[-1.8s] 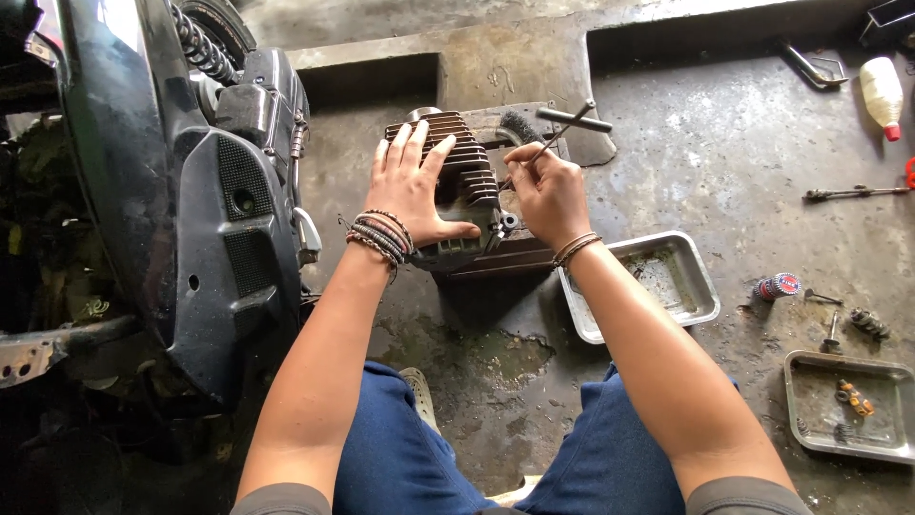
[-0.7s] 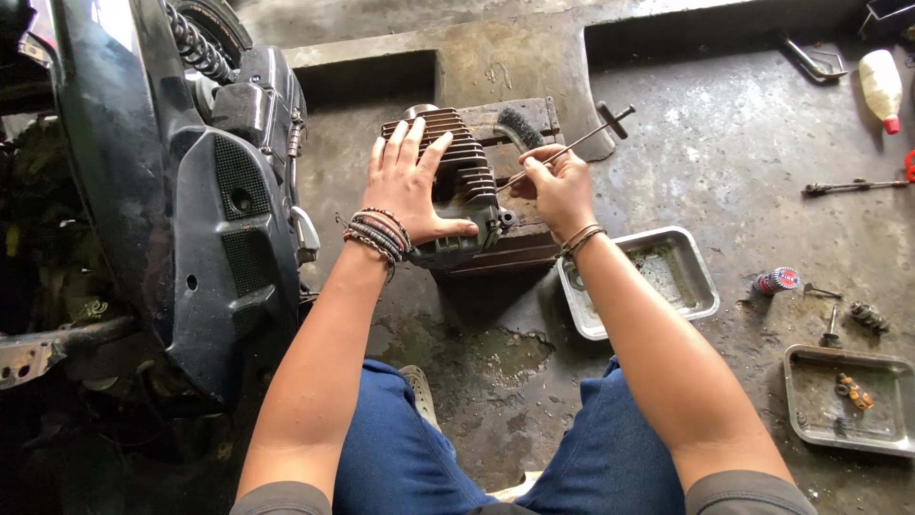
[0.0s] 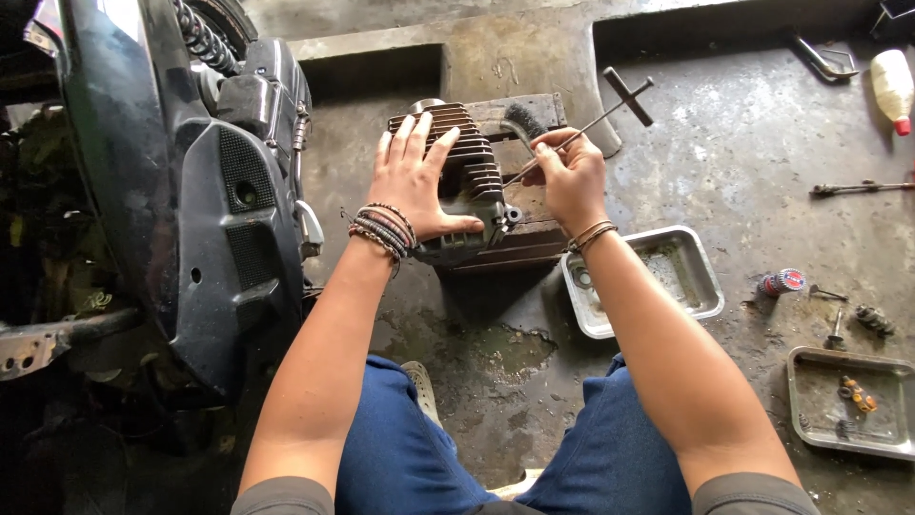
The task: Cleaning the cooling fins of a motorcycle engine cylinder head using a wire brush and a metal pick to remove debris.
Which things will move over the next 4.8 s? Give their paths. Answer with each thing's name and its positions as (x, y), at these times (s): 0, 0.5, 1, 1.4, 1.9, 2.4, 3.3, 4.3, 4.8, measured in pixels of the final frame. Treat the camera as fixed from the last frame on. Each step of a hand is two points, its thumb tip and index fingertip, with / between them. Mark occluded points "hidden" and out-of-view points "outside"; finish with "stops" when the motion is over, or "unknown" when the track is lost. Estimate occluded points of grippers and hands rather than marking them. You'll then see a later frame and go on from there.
metal T-handle wrench: (579, 133) (577, 136) (572, 193) (569, 199) (573, 194) (569, 192) (572, 195) (581, 193) (577, 207)
left hand: (479, 229)/(455, 132) (478, 229)/(453, 133) (482, 231)/(455, 137) (483, 207)/(457, 141) stops
right hand: (543, 148)/(535, 147) (541, 146)/(534, 144) (547, 180)/(541, 177) (551, 183)/(545, 176) (554, 182)/(546, 176) (555, 179)/(545, 172) (560, 182)/(550, 178) (547, 180)/(539, 175) (545, 182)/(539, 176)

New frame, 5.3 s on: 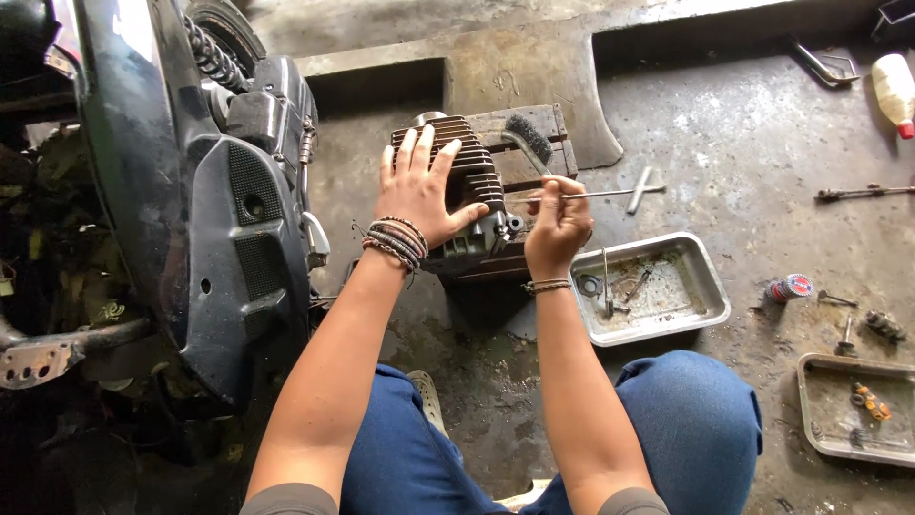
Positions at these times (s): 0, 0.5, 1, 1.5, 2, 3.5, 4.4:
metal T-handle wrench: (585, 195) (578, 191) (573, 190) (566, 185) (571, 189) (571, 154) (574, 167)
right hand: (554, 184)/(543, 181) (545, 187)/(536, 187) (539, 187)/(530, 186) (532, 186)/(523, 187) (535, 185)/(526, 186) (546, 160)/(533, 167) (556, 165)/(542, 173)

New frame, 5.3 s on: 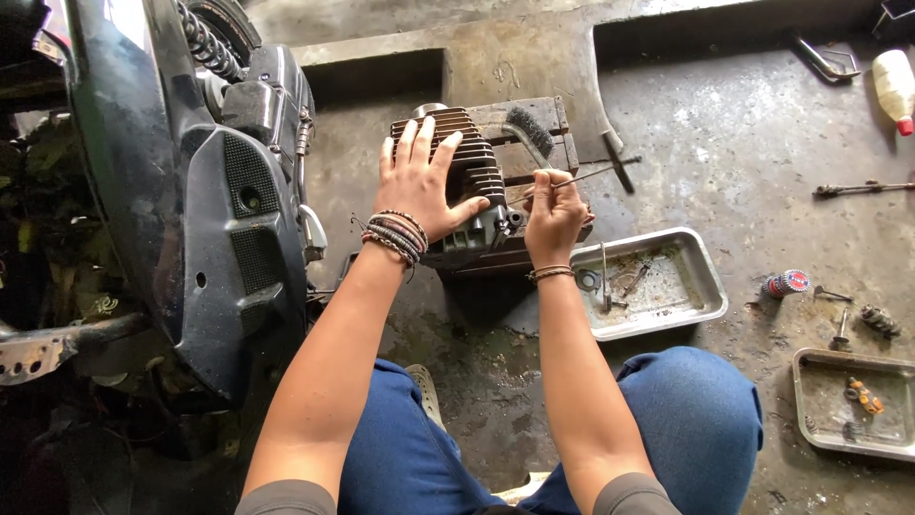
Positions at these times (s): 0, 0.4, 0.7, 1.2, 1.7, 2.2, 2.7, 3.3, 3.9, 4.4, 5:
metal T-handle wrench: (575, 179) (575, 177) (571, 174) (558, 152) (552, 159) (556, 157) (549, 155) (553, 154) (557, 171) (552, 175) (559, 177)
right hand: (542, 172)/(532, 177) (539, 174)/(529, 178) (540, 176)/(530, 182) (540, 157)/(528, 170) (537, 159)/(526, 172) (536, 159)/(528, 173) (531, 157)/(521, 170) (539, 157)/(529, 170) (544, 166)/(531, 179) (534, 172)/(522, 185) (539, 173)/(525, 184)

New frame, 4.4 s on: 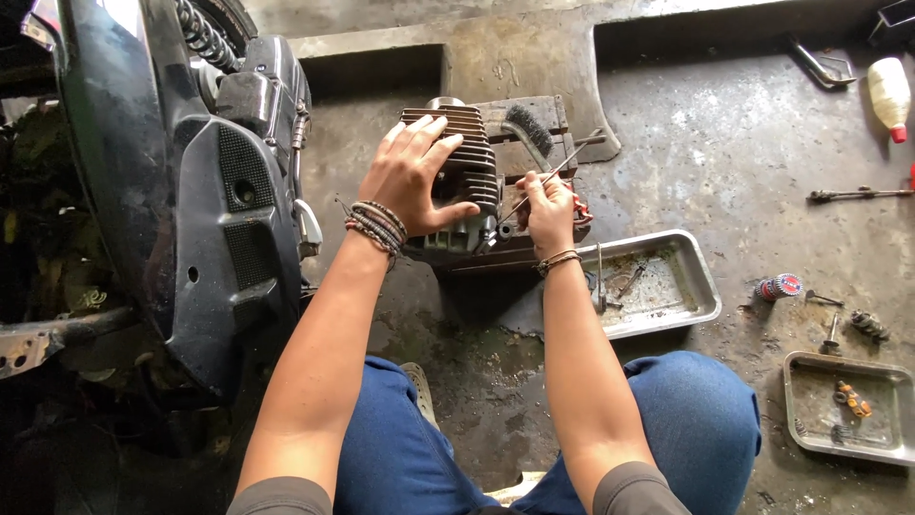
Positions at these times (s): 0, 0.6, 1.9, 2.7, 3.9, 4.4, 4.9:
metal T-handle wrench: (552, 175) (559, 178) (563, 180) (560, 181) (555, 180) (565, 183) (569, 183)
left hand: (475, 207)/(461, 136) (471, 194)/(452, 139) (469, 186)/(452, 139) stops

